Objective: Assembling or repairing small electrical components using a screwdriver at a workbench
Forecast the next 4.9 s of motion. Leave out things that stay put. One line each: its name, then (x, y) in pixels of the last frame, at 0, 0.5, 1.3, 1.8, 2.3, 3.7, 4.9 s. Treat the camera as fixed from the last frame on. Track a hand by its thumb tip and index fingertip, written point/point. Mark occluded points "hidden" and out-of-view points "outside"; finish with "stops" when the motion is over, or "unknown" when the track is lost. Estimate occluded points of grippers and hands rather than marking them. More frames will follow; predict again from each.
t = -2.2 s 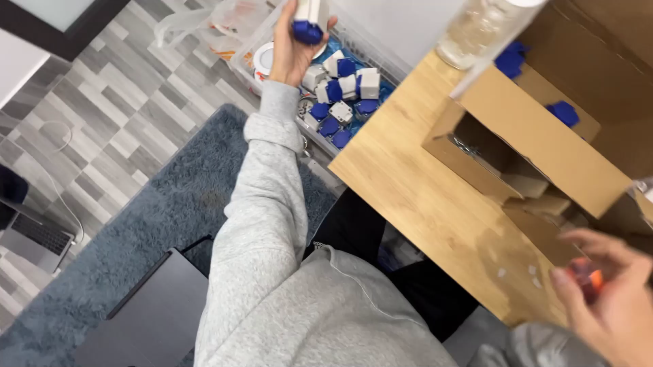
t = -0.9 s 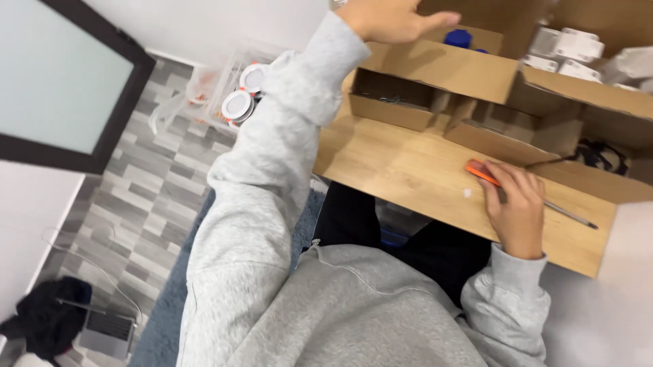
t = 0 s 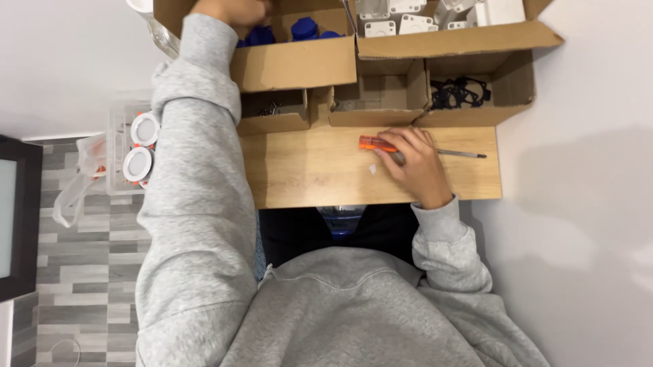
blue socket insert with lid: hidden (284, 46) (340, 173) (345, 178) (340, 176) stops
right hand: (379, 151)/(377, 136) (387, 139)/(391, 133) (469, 87)/(484, 94) unknown

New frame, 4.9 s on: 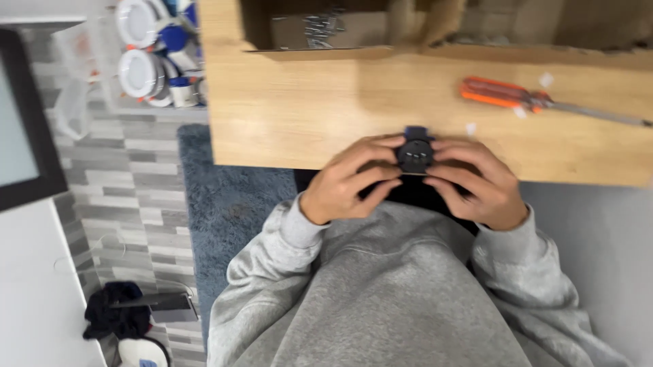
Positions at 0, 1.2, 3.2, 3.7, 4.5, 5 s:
blue socket insert with lid: (415, 153) (427, 157) (439, 161) (432, 142) (423, 142) (419, 144)
black rubber gasket: (415, 155) (427, 162) (439, 162) (432, 147) hidden hidden
white socket housing: hidden hidden outside (356, 142) (399, 147) (393, 149)
left hand: (398, 177)/(401, 175) (420, 162)/(419, 145) unknown
right hand: (427, 169)/(427, 166) (441, 142)/(438, 140) (458, 148)/(458, 143) (457, 143)/(465, 124) (438, 163)/(436, 171) (438, 164)/(431, 173)

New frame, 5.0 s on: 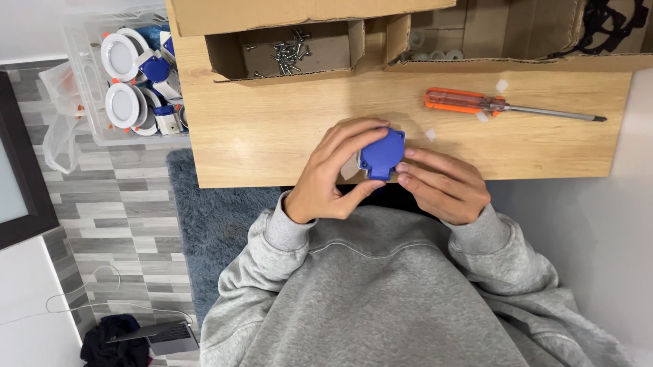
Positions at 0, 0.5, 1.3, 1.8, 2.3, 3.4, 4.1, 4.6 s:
blue socket insert with lid: (383, 154) (384, 150) (403, 153) (415, 155) (407, 156) (384, 157) (384, 157) (395, 150)
white socket housing: (359, 161) (370, 157) (389, 178) (422, 164) (413, 160) (374, 152) (363, 159) (371, 152)
small translucent cable gland: hidden hidden hidden hidden hidden (328, 172) (346, 161) (352, 155)
left hand: (388, 183)/(387, 131) (394, 177)/(390, 135) (560, 145)/(549, 41) (482, 91)/(456, 76) (455, 89)/(454, 62) (334, 181)/(336, 167) (347, 165)/(349, 154) (351, 151)/(358, 156)
right hand: (403, 172)/(397, 181) (409, 158)/(415, 149) (401, 167)/(419, 162) (412, 171)/(418, 142) (402, 169)/(415, 139) (370, 184)/(386, 124) (377, 173)/(388, 127) (384, 171)/(403, 123)

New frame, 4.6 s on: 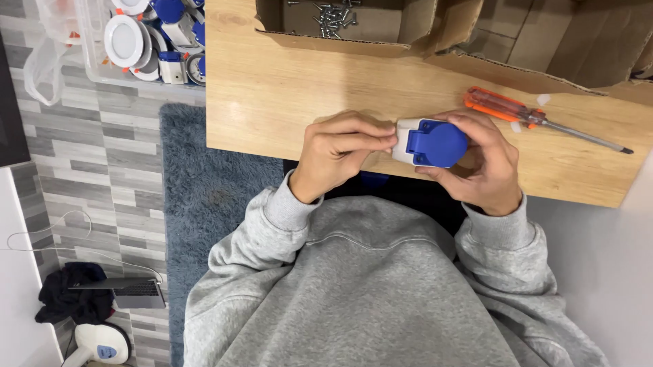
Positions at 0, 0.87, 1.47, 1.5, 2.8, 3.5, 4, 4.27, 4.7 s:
orange-handled screwdriver: (546, 123) (546, 123) (546, 123) (546, 123) (546, 123) (491, 187) (310, 143) (277, 40) (305, 11)
blue socket insert with lid: (438, 144) (435, 155) (464, 160) (463, 161) (422, 150) stops
white socket housing: (411, 141) (415, 141) (428, 153) (428, 155) (402, 148) (413, 144) stops
small translucent cable gland: (391, 141) (396, 140) (407, 151) (407, 152) (380, 152) (384, 146) stops
left hand: (390, 136)/(398, 142) (396, 140)/(400, 142) (413, 158)/(409, 147) (415, 159)/(410, 146) (424, 172)/(428, 126) (442, 240)/(449, 167) (259, 168)/(114, 224) (225, 68)/(122, 63) (280, 17)/outside
right hand: (417, 163)/(451, 116) (418, 164)/(451, 129) (428, 180)/(476, 131) (428, 181)/(477, 132) (476, 153)/(500, 126) (468, 189)/(496, 183) (461, 177)/(512, 153) (458, 161)/(488, 127) (460, 155)/(482, 116)

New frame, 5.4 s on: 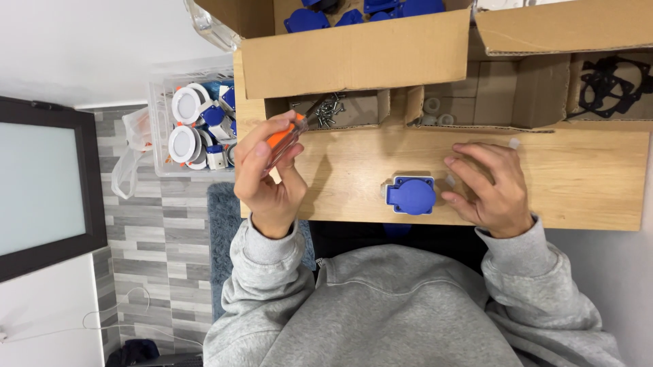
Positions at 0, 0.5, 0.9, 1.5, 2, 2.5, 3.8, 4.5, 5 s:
orange-handled screwdriver: (297, 123) (285, 141) (276, 198) (343, 238) (332, 233) (328, 229) (311, 257) (363, 240) (367, 247)
small metal screw: hidden hidden (373, 131) (458, 201) (460, 192) (460, 194) (403, 213) (422, 212) (422, 210)
left hand: (293, 144)/(264, 142) (280, 171)/(239, 185) (248, 247)/(164, 283) (311, 276)/(240, 287) (295, 269)/(225, 276) (289, 255)/(219, 258) (309, 287)/(270, 268) (318, 280)/(372, 226) (364, 281)/(360, 283)
right hand: (444, 195)/(446, 160) (447, 196)/(447, 162) (452, 185)/(456, 158) (435, 200)/(449, 183) (453, 188)/(457, 182) (455, 192)/(458, 185) (390, 211)/(393, 188) stops

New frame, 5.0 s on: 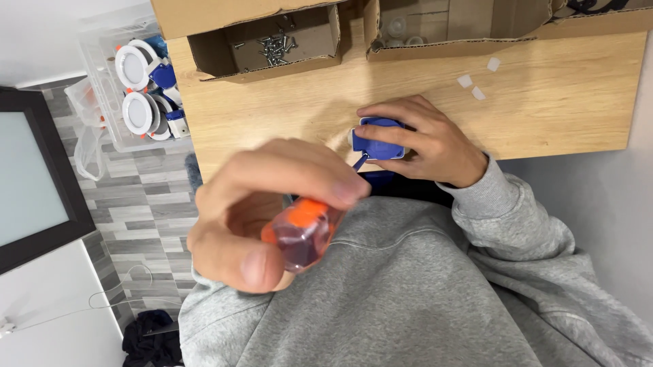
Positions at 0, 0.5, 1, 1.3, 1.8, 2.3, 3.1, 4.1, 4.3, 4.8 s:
orange-handled screwdriver: (324, 207) (325, 207) (322, 205) (336, 192) (328, 190) (315, 195) (314, 202) (313, 218) (315, 213) (327, 206)
small metal screw: (365, 154) (362, 153) (366, 155) (367, 156) (365, 157) (350, 164) (337, 172) hidden hidden (338, 175)
left hand: (303, 253)/(275, 265) (298, 238)/(300, 245) (275, 252)/(284, 234) (302, 240)/(312, 192) (294, 239)/(315, 173) (303, 220)/(265, 208) (342, 288)/(289, 242) (311, 221)/(287, 227) (295, 221)/(308, 240) (355, 289)/(327, 247)

